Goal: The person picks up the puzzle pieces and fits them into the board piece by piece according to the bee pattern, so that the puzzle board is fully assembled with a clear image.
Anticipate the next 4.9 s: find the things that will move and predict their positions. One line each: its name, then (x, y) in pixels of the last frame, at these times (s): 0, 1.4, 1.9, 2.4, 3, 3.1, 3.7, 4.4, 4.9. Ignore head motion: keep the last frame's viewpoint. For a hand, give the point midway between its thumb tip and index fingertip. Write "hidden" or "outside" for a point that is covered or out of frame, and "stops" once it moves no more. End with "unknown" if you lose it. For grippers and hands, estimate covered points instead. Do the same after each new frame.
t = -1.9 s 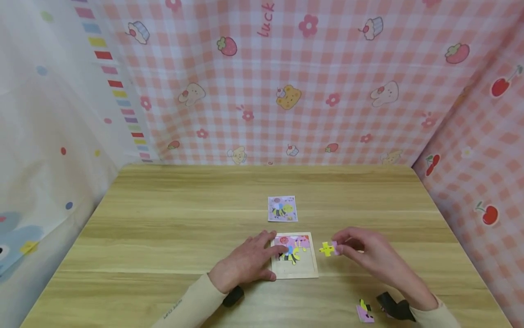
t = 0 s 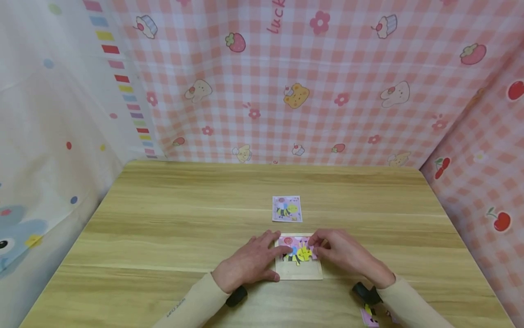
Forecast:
right hand: (308, 245) (312, 264) (312, 264) (312, 264) (314, 255) (317, 255) (340, 264) (357, 296) (354, 292)

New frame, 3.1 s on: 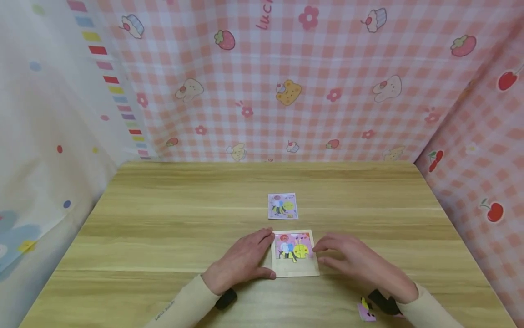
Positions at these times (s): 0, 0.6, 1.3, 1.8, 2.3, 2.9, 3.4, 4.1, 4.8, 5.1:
pink corner puzzle piece with bee tail: (366, 311) (366, 311) (366, 311) (365, 305) (362, 291) (355, 282) (330, 270) (304, 253) (287, 253) (284, 260)
right hand: (312, 252) (335, 260) (353, 291) (350, 287) (353, 284) (347, 273) (324, 262) (301, 245) (285, 244) (284, 250)

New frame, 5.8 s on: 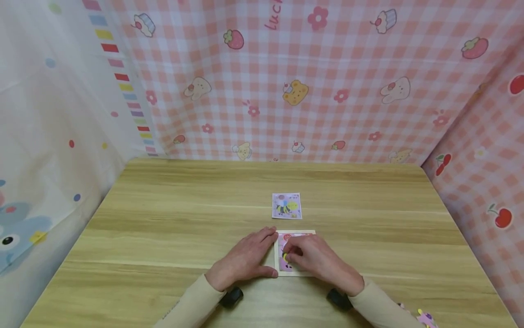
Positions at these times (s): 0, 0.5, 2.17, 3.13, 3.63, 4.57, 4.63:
right hand: (284, 252) (283, 253) (293, 249) (337, 236) (366, 240) (391, 274) (391, 276)

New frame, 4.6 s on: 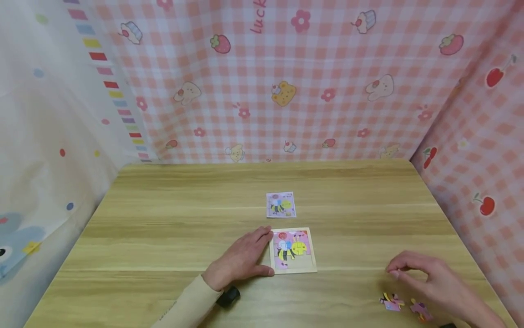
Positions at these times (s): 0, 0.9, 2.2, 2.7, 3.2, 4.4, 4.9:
pink puzzle piece with yellow and black stripes: (392, 302) (391, 301) (360, 276) (328, 264) (307, 257) (294, 259) (294, 261)
right hand: (382, 267) (383, 291) (356, 269) (325, 255) (306, 249) (291, 252) (291, 254)

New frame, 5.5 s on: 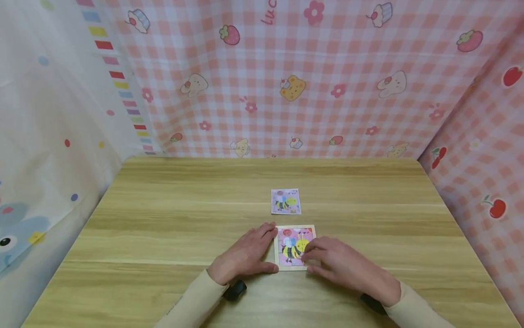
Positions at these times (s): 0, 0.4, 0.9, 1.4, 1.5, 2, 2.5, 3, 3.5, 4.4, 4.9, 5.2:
right hand: (301, 261) (297, 267) (297, 268) (299, 269) (299, 269) (312, 255) (339, 248) (370, 244) (396, 255) (414, 294) (413, 297) (415, 293)

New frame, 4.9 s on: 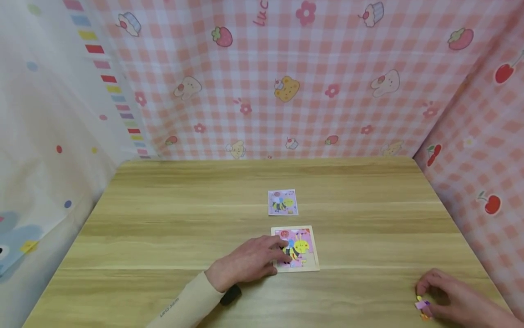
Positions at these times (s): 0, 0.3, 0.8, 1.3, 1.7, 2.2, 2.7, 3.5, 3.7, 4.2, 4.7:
pink corner puzzle piece with yellow tab: (424, 307) (425, 302) (407, 284) (382, 266) (367, 258) (351, 255) (338, 254) (313, 257) (309, 258) stops
right hand: (411, 296) (413, 291) (397, 270) (375, 255) (360, 248) (346, 244) (334, 243) (310, 246) (305, 247) (304, 248) (309, 248)

